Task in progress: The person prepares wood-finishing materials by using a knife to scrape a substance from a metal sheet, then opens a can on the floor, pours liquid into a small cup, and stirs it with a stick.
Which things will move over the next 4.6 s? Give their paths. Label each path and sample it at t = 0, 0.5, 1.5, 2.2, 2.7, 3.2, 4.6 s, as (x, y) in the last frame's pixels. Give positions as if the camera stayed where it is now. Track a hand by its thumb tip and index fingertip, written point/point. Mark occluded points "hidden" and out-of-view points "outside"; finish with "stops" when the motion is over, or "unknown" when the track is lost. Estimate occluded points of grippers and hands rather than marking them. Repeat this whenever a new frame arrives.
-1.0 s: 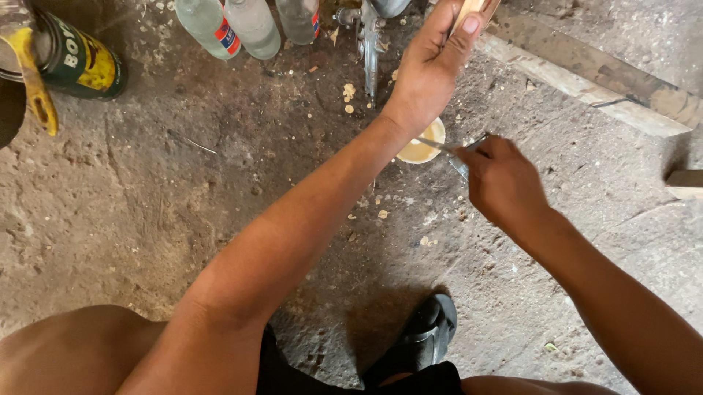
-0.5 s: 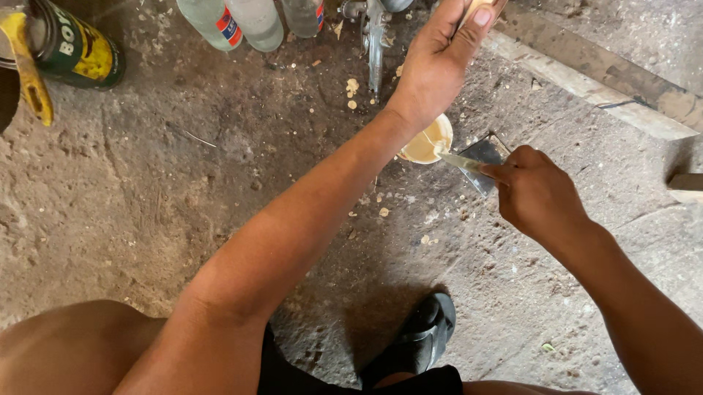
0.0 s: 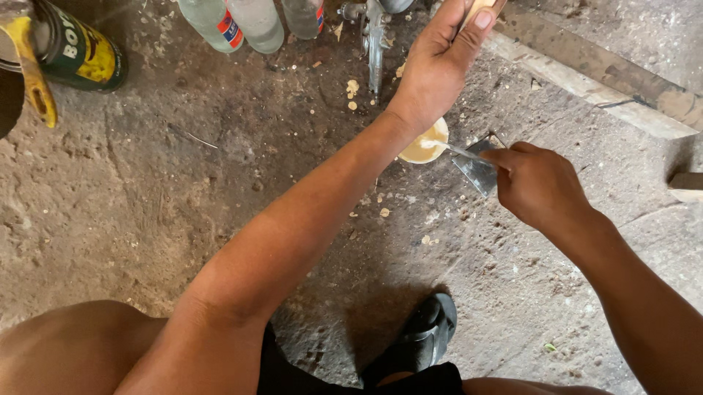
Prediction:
wooden stirring stick: (477, 13) (479, 12) (486, 15) (477, 13) (477, 17) (483, 17) (463, 49)
knife with dark handle: (481, 159) (487, 161) (479, 137) (472, 164) (480, 162) (486, 162) (463, 164)
left hand: (486, 17)/(497, 7) (492, 12)/(503, 16) outside/(499, 21) (472, 16)/(490, 23) (469, 7)/(487, 26) (480, 15)/(501, 17) (464, 16)/(482, 16)
right hand: (500, 170)/(483, 156) (505, 175)/(491, 158) (494, 159)/(473, 131) (478, 175)/(458, 159) (502, 181)/(479, 164) (510, 177)/(490, 164) (472, 187)/(457, 157)

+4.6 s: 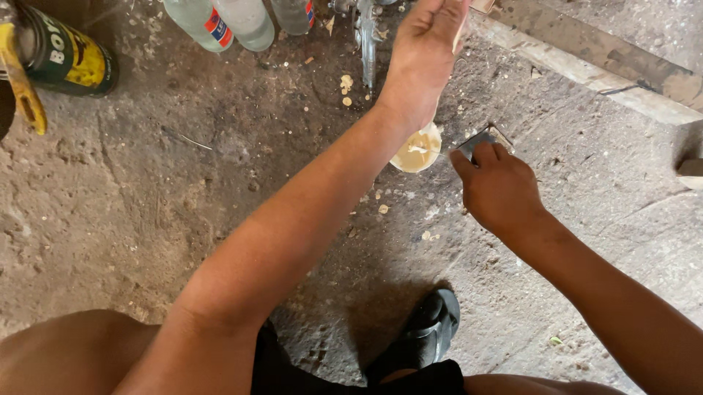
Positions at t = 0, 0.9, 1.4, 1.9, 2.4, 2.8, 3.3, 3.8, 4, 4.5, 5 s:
wooden stirring stick: (457, 39) (381, 135) (352, 229) (340, 210) (337, 207) (351, 217) (355, 222) (352, 221) (352, 221) (352, 229) (354, 233)
knife with dark handle: (461, 158) (472, 160) (470, 166) (480, 166) (481, 160) (460, 168) (451, 158) (451, 158) (451, 157) (434, 175) (432, 178)
left hand: (457, 5)/(476, 4) (390, 90)/(402, 115) (368, 219)/(364, 199) (347, 205)/(347, 189) (345, 205)/(348, 190) (362, 210)/(363, 193) (366, 216)/(373, 207) (363, 216)/(368, 206) (362, 215)/(369, 206) (369, 217)/(361, 229) (372, 215)/(362, 235)
right hand: (471, 182)/(454, 152) (486, 180)/(476, 158) (480, 183)/(470, 165) (489, 175)/(483, 161) (500, 172)/(475, 158) (468, 184)/(457, 166) (460, 173)/(455, 154) (466, 173)/(454, 158) (468, 173)/(455, 157) (445, 192)/(440, 172) (436, 194)/(428, 178)

